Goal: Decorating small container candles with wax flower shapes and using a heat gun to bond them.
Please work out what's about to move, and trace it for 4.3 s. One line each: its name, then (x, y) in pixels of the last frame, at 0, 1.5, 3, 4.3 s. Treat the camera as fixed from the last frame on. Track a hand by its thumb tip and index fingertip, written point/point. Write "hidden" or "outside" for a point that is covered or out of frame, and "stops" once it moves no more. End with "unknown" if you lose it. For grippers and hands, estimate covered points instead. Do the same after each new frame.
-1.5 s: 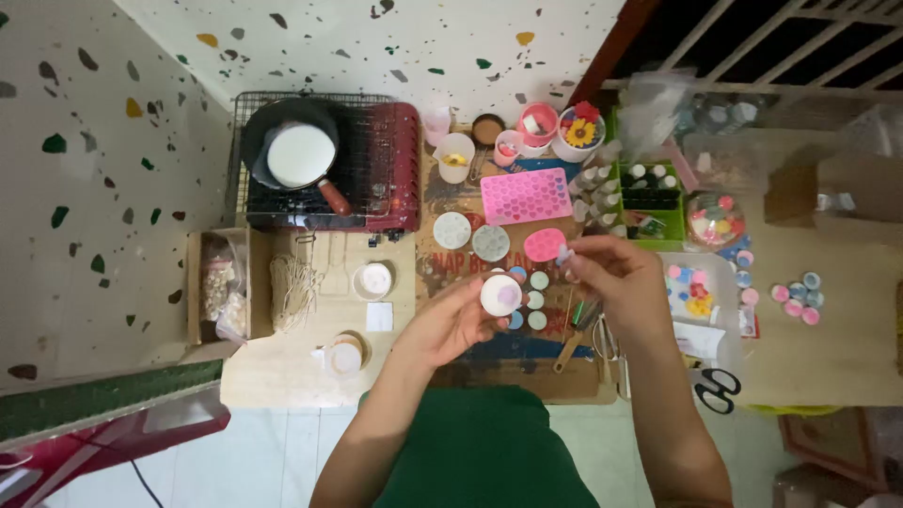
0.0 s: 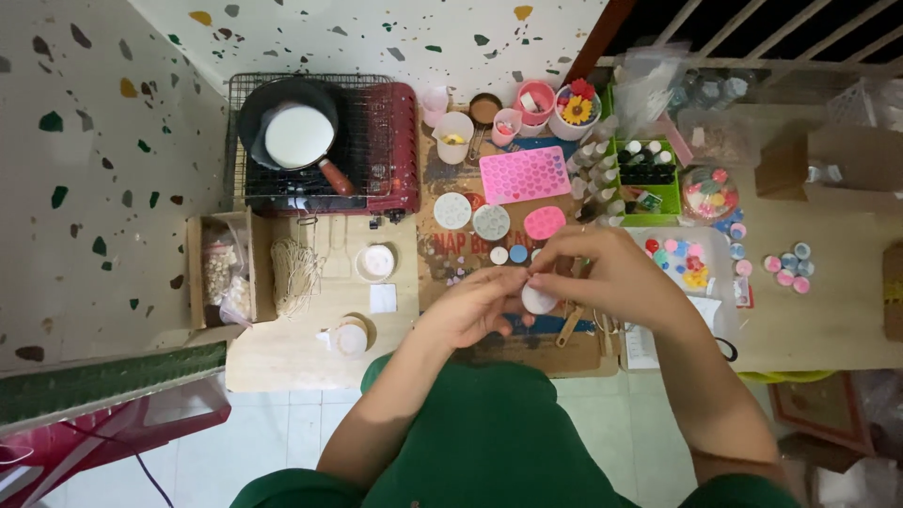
white tealight candle: (539, 296) (527, 263) outside outside
lilac wax flower: hidden (536, 260) outside outside
left hand: (519, 270)/(534, 281) (507, 256)/(527, 240) outside outside
right hand: (538, 283)/(535, 277) (563, 205)/(566, 196) outside outside

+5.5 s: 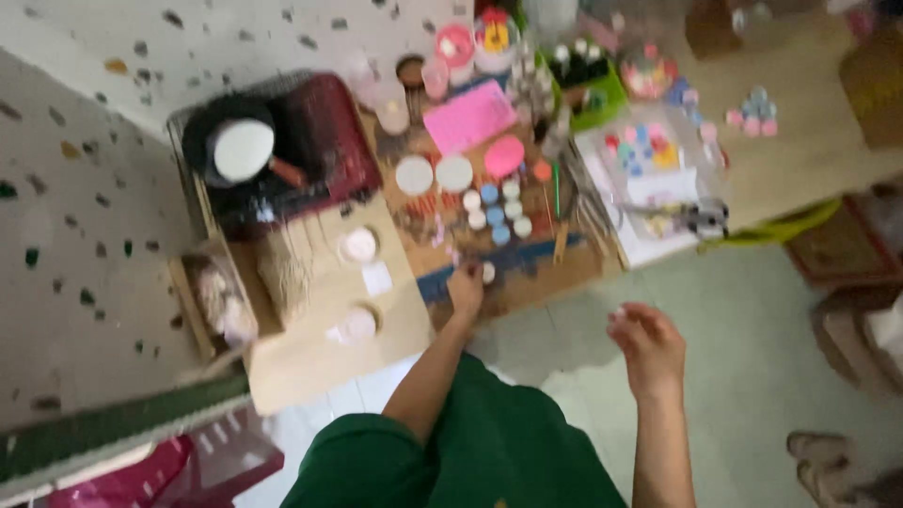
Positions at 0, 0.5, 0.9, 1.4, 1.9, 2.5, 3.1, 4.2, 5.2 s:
white tealight candle: (477, 219) (477, 219) (509, 166) (624, 162) (653, 267) outside outside outside outside
lilac wax flower: (617, 316) (636, 292) (640, 284) (700, 242) (742, 300) outside outside hidden hidden
left hand: (480, 266)/(477, 267) (489, 239)/(469, 222) (523, 180)/(504, 151) (643, 200)/(621, 131) (670, 302)/(679, 212) outside outside outside outside
right hand: (621, 318)/(628, 311) (641, 299)/(644, 291) (643, 292)/(647, 281) (690, 258)/(720, 235) (716, 318)/(759, 303) outside outside outside unknown

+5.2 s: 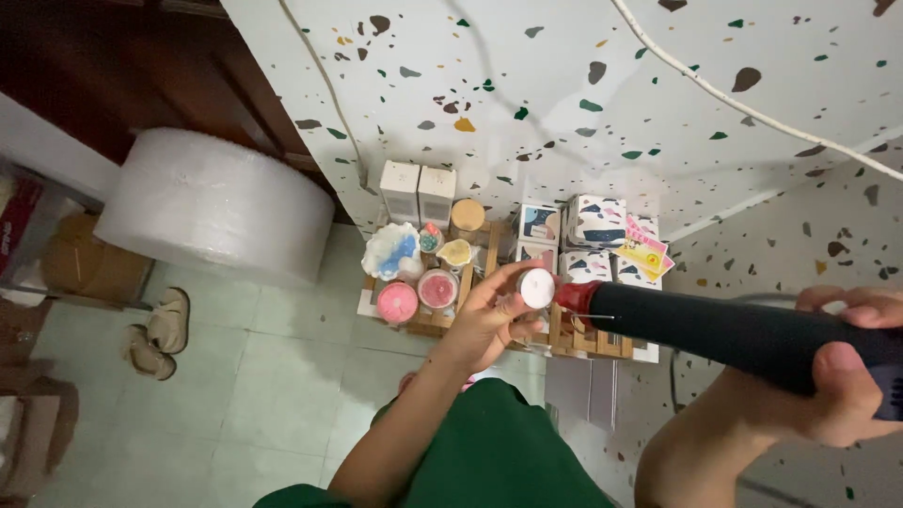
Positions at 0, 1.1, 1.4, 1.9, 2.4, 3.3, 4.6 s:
white tealight candle: (536, 288) (542, 304) (541, 307) (540, 310) (538, 310) (536, 311) (526, 287)
black heat gun with red nozzle: (734, 336) (729, 340) (728, 343) (727, 342) (725, 341) (724, 343) (581, 313)
left hand: (526, 299)/(536, 262) (524, 311)/(542, 284) (526, 314)/(543, 286) (527, 318)/(541, 289) (523, 318)/(542, 290) (519, 317)/(540, 290) (501, 281)/(536, 278)
right hand: (843, 362)/(864, 330) (828, 366)/(861, 328) (833, 368)/(850, 332) (828, 362)/(851, 323) (829, 359)/(849, 321) (830, 358)/(847, 323) (628, 301)/(622, 327)

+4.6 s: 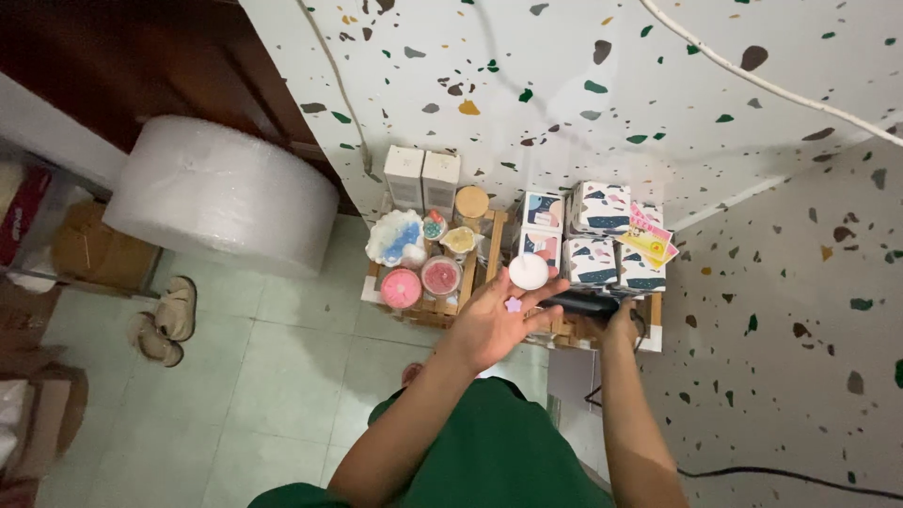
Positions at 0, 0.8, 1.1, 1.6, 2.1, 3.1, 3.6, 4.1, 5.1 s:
white tealight candle: (528, 271) (535, 274) (517, 266) (526, 270) (530, 276) (539, 304) stops
lilac wax flower: (514, 303) (519, 303) (507, 318) (501, 325) (503, 328) (552, 303) stops
left hand: (502, 265)/(538, 263) (515, 273)/(543, 259) (494, 259)/(536, 256) (499, 260)/(549, 258) (504, 270)/(552, 260) (523, 303)/(551, 273) stops
right hand: (631, 292)/(625, 319) (506, 316)/(523, 298) (512, 325)/(515, 308) (502, 334)/(509, 310) (497, 347)/(517, 323) (548, 313)/(559, 287) (563, 297)/(560, 281) (553, 303)/(558, 290) (565, 296)/(560, 285)

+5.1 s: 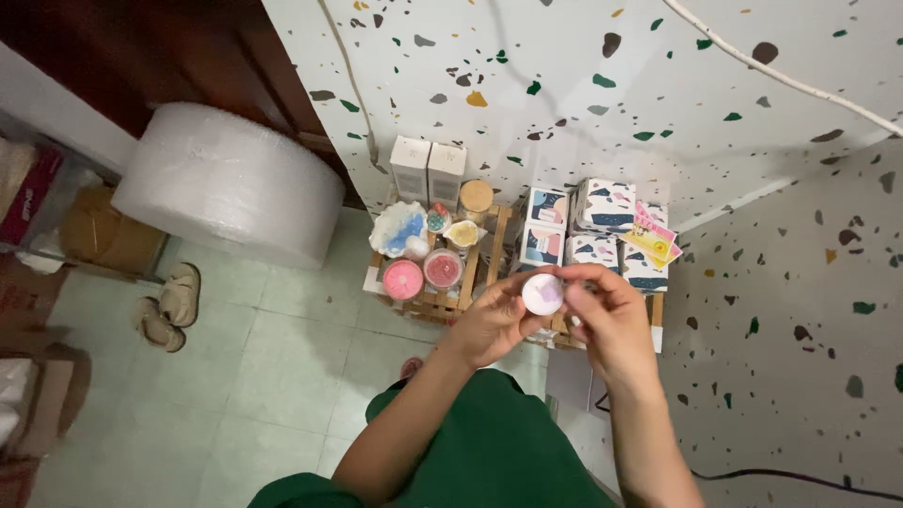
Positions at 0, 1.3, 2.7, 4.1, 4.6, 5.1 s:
white tealight candle: (542, 294) outside outside stops
lilac wax flower: (547, 292) outside outside stops
left hand: (527, 296)/(549, 271) outside outside outside outside outside
right hand: (567, 289)/(562, 279) outside outside outside outside outside

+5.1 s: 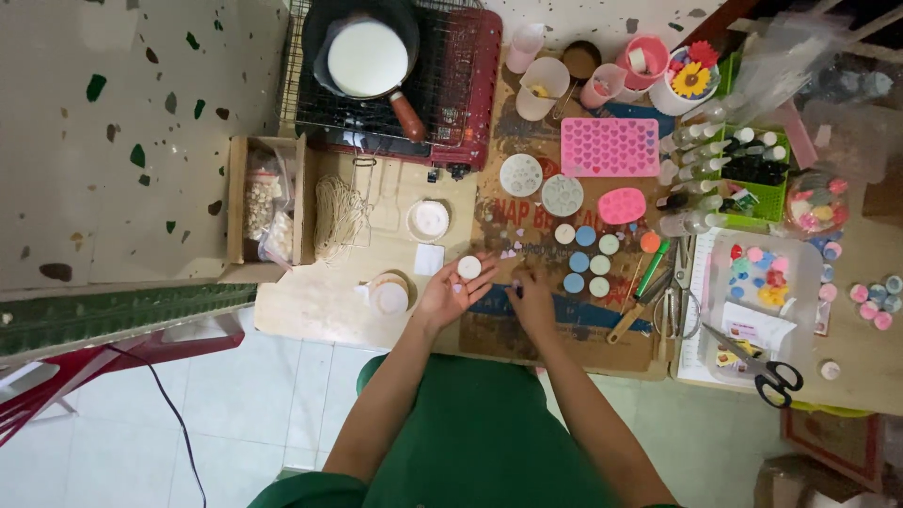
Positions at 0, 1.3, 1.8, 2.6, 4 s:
white tealight candle: (468, 267) (471, 270) (476, 267) (481, 250) outside
bunch of small purple wax pieces: (459, 288) (462, 290) (465, 287) (470, 271) outside
left hand: (457, 257)/(481, 249) (459, 258)/(483, 254) (463, 252)/(488, 250) (470, 236)/(496, 231) outside
right hand: (508, 290)/(514, 279) (509, 287)/(514, 283) (514, 296)/(524, 287) (510, 286)/(520, 278) outside

